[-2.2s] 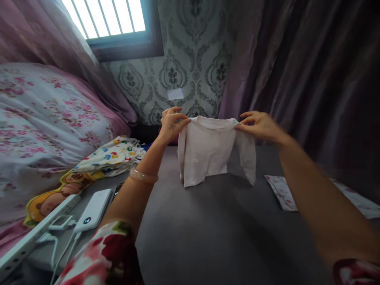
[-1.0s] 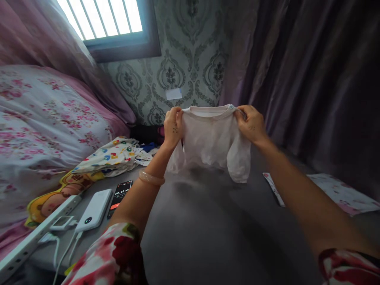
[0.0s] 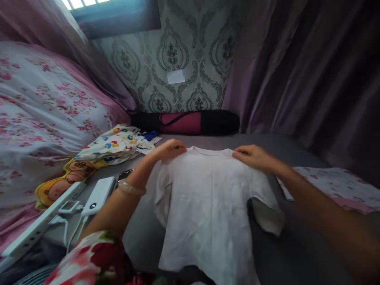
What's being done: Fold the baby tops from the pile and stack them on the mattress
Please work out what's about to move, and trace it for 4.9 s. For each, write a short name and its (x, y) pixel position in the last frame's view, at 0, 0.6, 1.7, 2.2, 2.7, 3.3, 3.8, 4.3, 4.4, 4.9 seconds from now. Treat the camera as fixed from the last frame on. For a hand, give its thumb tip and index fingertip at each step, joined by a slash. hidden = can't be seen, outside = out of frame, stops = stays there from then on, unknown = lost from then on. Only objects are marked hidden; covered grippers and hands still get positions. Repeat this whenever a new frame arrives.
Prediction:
white long-sleeved baby top: (209, 207) (206, 200) (206, 185) (206, 182) (211, 181) (209, 180) stops
left hand: (187, 151)/(186, 154) (190, 159)/(189, 160) (195, 149)/(193, 150) (195, 151)/(194, 149) (225, 160)/(228, 157) (228, 160)/(230, 157) (237, 168)/(232, 158) (240, 171)/(232, 157) stops
right hand: (233, 154)/(231, 157) (222, 162)/(222, 163) (218, 151)/(219, 151) (231, 151)/(230, 149) (254, 189)/(263, 195) (279, 168)/(271, 165) (291, 183)/(283, 184) (253, 165)/(252, 165) (256, 167)/(256, 167) (277, 170)/(284, 174)

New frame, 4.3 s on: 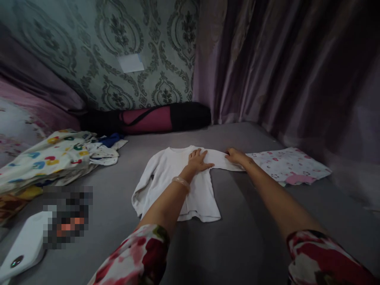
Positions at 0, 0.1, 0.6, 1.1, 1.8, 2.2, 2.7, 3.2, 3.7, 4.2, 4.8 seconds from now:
left hand: (214, 165)/(206, 151) (215, 166)/(207, 151) (216, 166)/(207, 151) (216, 167)/(207, 150) (215, 166)/(206, 150) (196, 160)/(191, 148) (137, 190)/(134, 194) (135, 196)/(135, 197) (110, 192)/(119, 183) (113, 181)/(112, 181) (102, 171)/(107, 167)
right hand: (226, 157)/(225, 156) (228, 157)/(228, 158) (246, 159)/(251, 161) unknown

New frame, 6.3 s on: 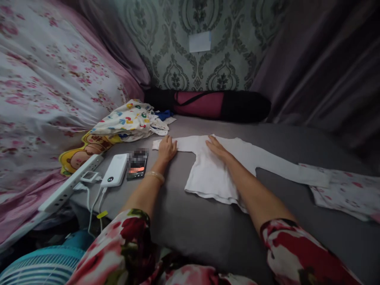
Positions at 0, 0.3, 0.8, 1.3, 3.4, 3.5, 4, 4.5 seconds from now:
white long-sleeved baby top: (222, 166) (224, 166) (226, 170) (227, 170) (228, 172) (230, 171) (224, 170) (225, 170)
left hand: (176, 142)/(173, 138) (175, 150)/(173, 147) (193, 190)/(186, 186) (194, 187)/(191, 184) unknown
right hand: (207, 143)/(208, 137) (243, 157)/(239, 153) (256, 210)/(263, 213) (259, 211)/(258, 199) (270, 202)/(263, 202) (271, 182)/(264, 181) (268, 169)/(261, 168) (267, 167)/(260, 168)

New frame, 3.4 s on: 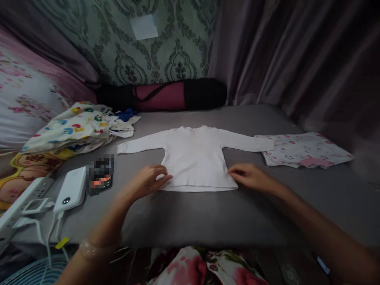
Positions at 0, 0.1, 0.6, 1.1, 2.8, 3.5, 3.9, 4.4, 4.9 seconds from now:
right hand: (232, 173)/(228, 175) (232, 156)/(227, 157) (230, 146)/(226, 147) (230, 145)/(226, 146) (170, 149)/(170, 142) (160, 174)/(162, 160) (185, 195)/(177, 188) (200, 187)/(194, 187) (209, 171)/(205, 165)

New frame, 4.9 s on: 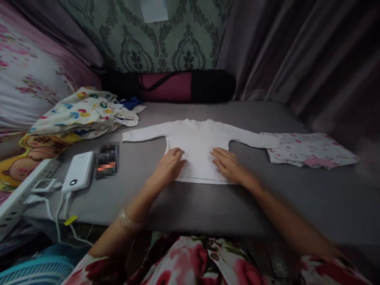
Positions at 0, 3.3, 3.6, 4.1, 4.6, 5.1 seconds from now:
right hand: (213, 164)/(208, 159) (233, 106)/(232, 105) (204, 117)/(200, 117) (240, 113)/(234, 112) (210, 127)/(215, 122) (210, 130)/(217, 124)

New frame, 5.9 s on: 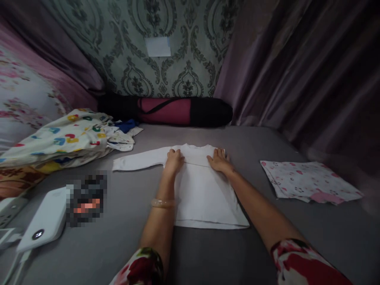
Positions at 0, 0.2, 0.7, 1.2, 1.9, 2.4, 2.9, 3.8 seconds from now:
left hand: (182, 156)/(181, 154) (167, 147)/(165, 144) (131, 161)/(126, 162) (125, 162)/(116, 165) (125, 138)/(121, 138) (161, 130)/(157, 128) (183, 137)/(181, 132) (171, 160)/(172, 151)
right hand: (209, 156)/(216, 150) (198, 154)/(201, 147) (179, 162)/(181, 153) (175, 152)/(174, 154) (163, 158)/(168, 150) (161, 160)/(166, 150) (190, 144)/(186, 148) (209, 153)/(208, 152)

